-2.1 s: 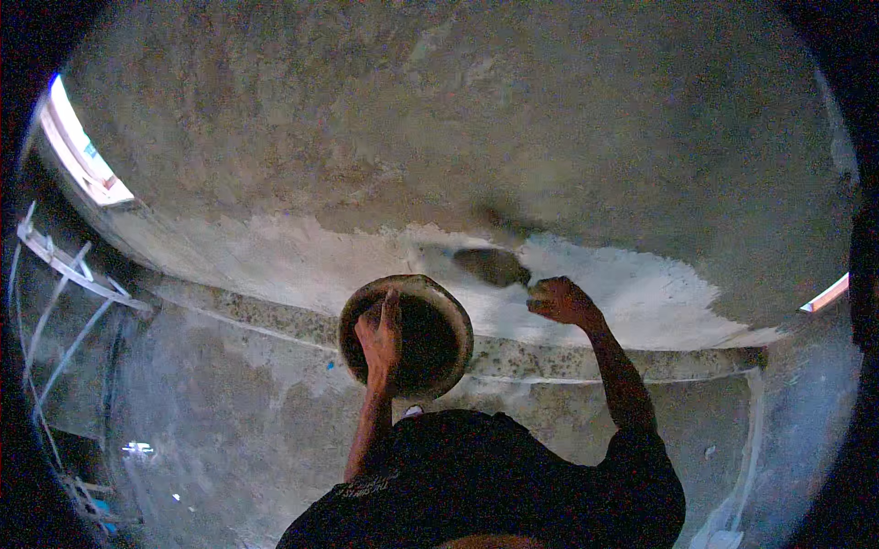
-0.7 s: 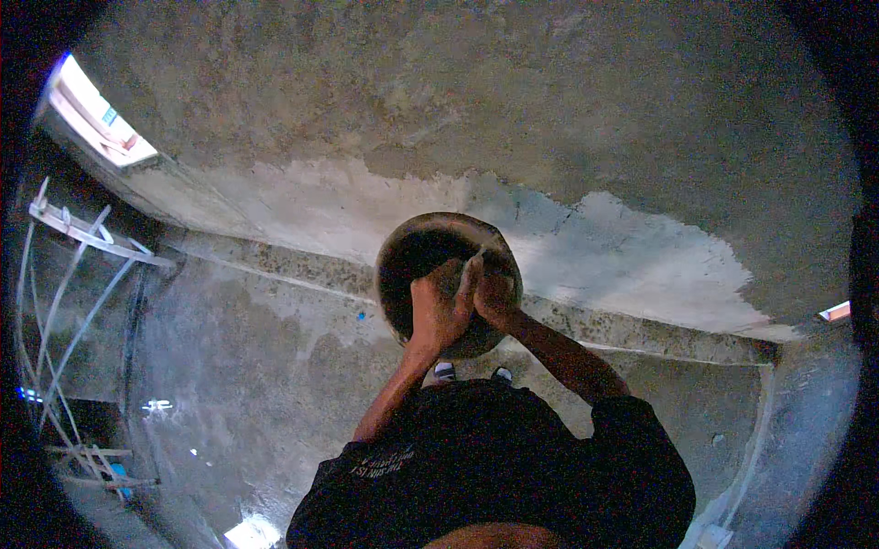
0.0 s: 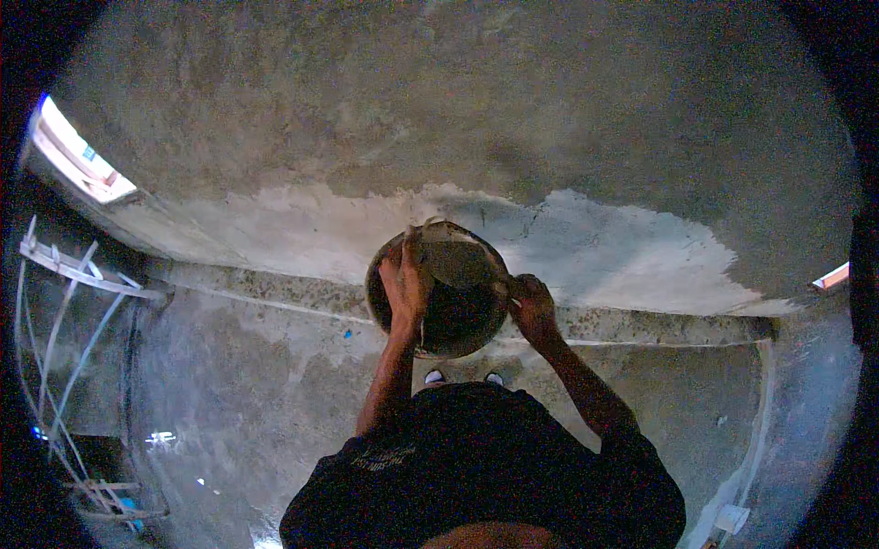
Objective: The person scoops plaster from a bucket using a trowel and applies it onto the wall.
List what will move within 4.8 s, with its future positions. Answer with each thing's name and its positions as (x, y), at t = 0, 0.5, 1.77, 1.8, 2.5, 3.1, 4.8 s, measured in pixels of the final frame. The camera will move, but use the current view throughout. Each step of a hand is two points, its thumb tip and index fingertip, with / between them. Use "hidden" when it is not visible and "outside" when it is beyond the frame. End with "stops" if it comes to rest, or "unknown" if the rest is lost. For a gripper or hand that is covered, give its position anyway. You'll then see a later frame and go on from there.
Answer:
black plaster bucket: (438, 290) (435, 291) (423, 307) (424, 307) (419, 309) (423, 307) (485, 317)
metal trowel: (460, 265) (555, 231) (536, 216) (538, 217) (531, 222) (524, 223) hidden
left hand: (417, 252)/(411, 242) (411, 247)/(419, 259) (396, 274)/(395, 272) (396, 272)/(397, 272) (395, 270)/(394, 266) (401, 262)/(402, 269) (466, 281)/(449, 278)
right hand: (504, 299)/(508, 280) (570, 271)/(578, 264) (552, 238)/(567, 234) (555, 241)/(570, 238) (557, 246)/(566, 241) (545, 248)/(562, 248) (495, 305)/(495, 300)

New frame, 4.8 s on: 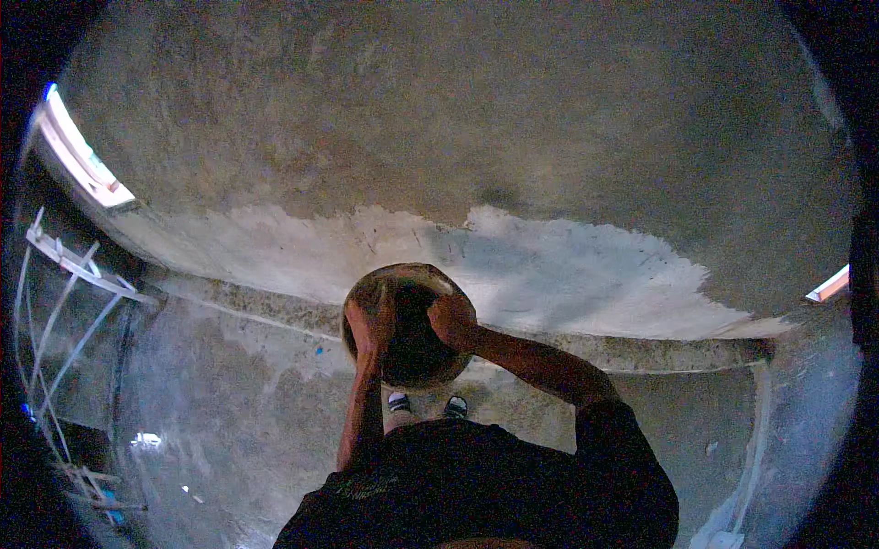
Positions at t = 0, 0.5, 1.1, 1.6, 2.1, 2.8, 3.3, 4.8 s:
black plaster bucket: (409, 327) (437, 324) (399, 320) (395, 315) (424, 305) (366, 307) (354, 309) (373, 314)
metal trowel: hidden hidden hidden (379, 308) (466, 287) (518, 246) (518, 243) (530, 229)
left hand: (388, 292)/(378, 289) (417, 280)/(413, 282) (447, 335)/(441, 332) (408, 303)/(407, 305) (370, 271)/(393, 278) (323, 275)/(343, 282) (316, 284)/(324, 284) (332, 283)/(343, 287)
right hand: (435, 321)/(437, 316) (453, 316)/(450, 325) (420, 356)/(413, 327) (433, 349)/(432, 333) (486, 347)/(492, 333) (535, 287)/(543, 273) (541, 269)/(545, 261) (544, 261)/(554, 262)

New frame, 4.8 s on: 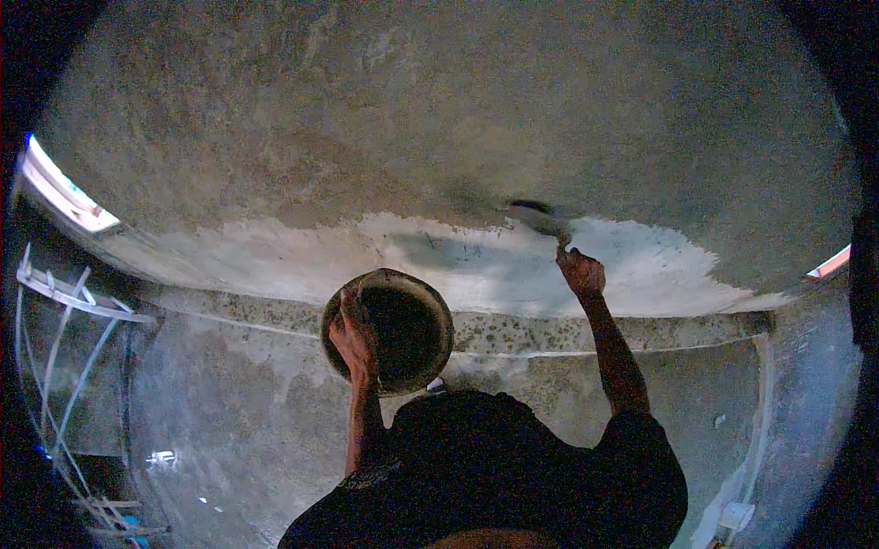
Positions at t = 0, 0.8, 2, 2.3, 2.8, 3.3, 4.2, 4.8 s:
black plaster bucket: (387, 332) (390, 328) (379, 314) (376, 310) (357, 293) (325, 300) (375, 309) (379, 327)
metal trowel: (541, 222) (507, 235) hidden hidden hidden hidden (420, 280) (531, 248)
left hand: (341, 305)/(351, 305) (350, 297)/(358, 290) (353, 288)/(343, 285) (337, 281)/(339, 281) (302, 289)/(312, 290) (354, 291)/(360, 305) (313, 289)/(333, 281) (314, 311)/(332, 296)
right hand: (558, 256)/(567, 256) (538, 262)/(546, 252) (411, 289)/(402, 300) (411, 290)/(401, 296) (394, 299)/(403, 303) (383, 301)/(379, 309) (463, 328)/(459, 300) (545, 288)/(553, 276)

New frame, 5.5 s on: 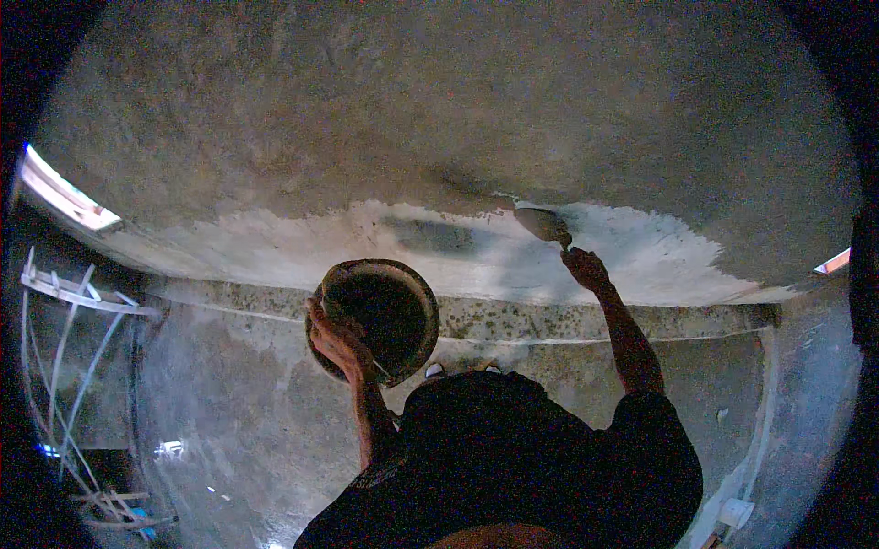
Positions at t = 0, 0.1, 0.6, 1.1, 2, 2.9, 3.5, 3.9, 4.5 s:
metal trowel: (545, 226) (548, 226) (543, 221) (518, 206) (544, 225) (537, 224) (512, 227) (526, 202) (527, 211)
left hand: (313, 305)/(336, 296) (315, 304)/(336, 295) (324, 303)/(324, 291) (317, 310)/(326, 298) (325, 298)/(342, 293) (327, 298)/(348, 294) stops
right hand: (562, 259)/(571, 260) (561, 261)/(570, 263) (561, 252)/(560, 242) (540, 239)/(538, 224) (569, 257)/(566, 241) (559, 252)/(559, 239) (544, 249)/(542, 235) (552, 237)/(550, 219) (554, 247)/(552, 233)

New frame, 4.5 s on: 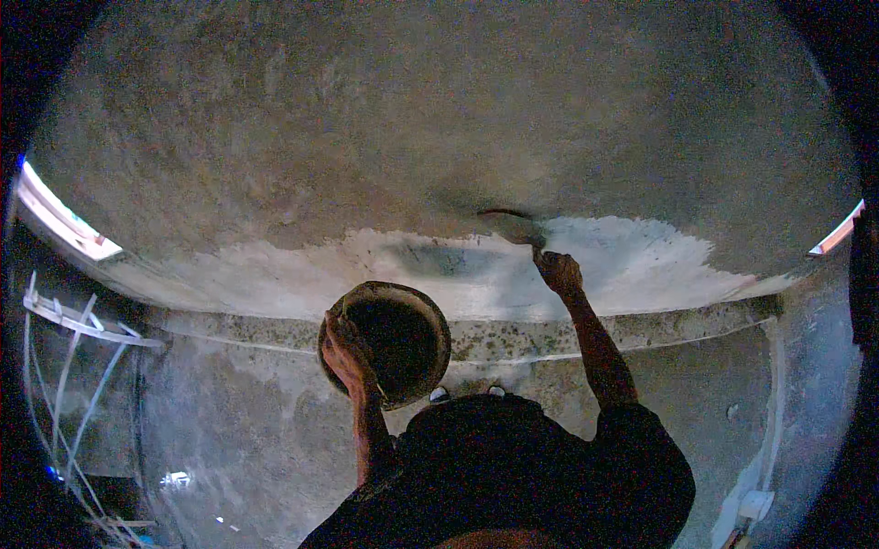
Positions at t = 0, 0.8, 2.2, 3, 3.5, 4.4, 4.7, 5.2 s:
black plaster bucket: (385, 346) (387, 343) (342, 328) (312, 331) (347, 329) (399, 312) (404, 313) (411, 326)
metal trowel: (516, 229) (545, 243) hidden hidden (348, 330) (435, 299) (480, 281) (531, 243)
left hand: (332, 326)/(337, 318) (335, 325)/(341, 317) (290, 316)/(300, 316) (312, 331)/(327, 344) (290, 321)/(312, 317) (345, 297)/(336, 283) (354, 292)/(349, 280) (339, 301)/(362, 293)
right hand: (545, 262)/(542, 249) (570, 275)/(570, 264) (382, 307)/(379, 308) (368, 349)/(372, 337) (384, 343)/(396, 333) (484, 329)/(479, 314) (513, 317)/(518, 305) (552, 274)/(562, 269)

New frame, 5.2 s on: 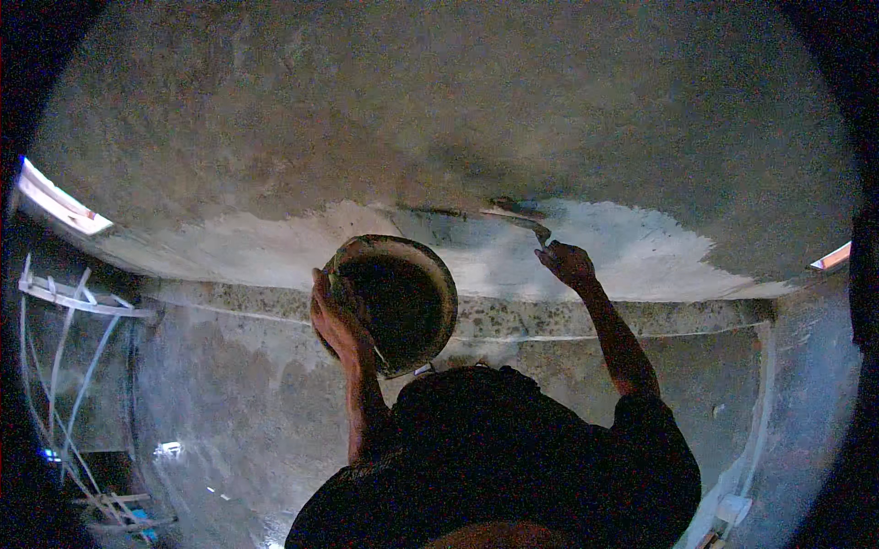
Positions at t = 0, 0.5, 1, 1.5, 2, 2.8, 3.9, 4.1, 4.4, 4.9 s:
black plaster bucket: (386, 305) (377, 317) (376, 312) (378, 315) (373, 316) (366, 328) (372, 326) (373, 327) (370, 322) (367, 319)
metal trowel: (523, 222) (549, 201) (538, 215) (530, 213) (519, 204) (522, 218) (514, 202) (494, 234) (501, 205) (521, 216)
left hand: (313, 278)/(338, 269) (316, 294)/(336, 286) (311, 293)/(332, 281) (315, 287)/(338, 281) (311, 293)/(330, 287) (305, 304)/(324, 293) (316, 305)/(327, 294) (314, 300)/(330, 294) (311, 298)/(330, 289) (321, 287)/(345, 292)
right hand: (543, 257)/(553, 252) (568, 241)/(566, 233) (563, 244)/(555, 231) (554, 245)/(546, 229) (547, 239)/(541, 226) (550, 245)/(542, 231) (532, 239)/(527, 222) (526, 250)/(520, 236) (526, 235)/(523, 221) (558, 247)/(548, 231)

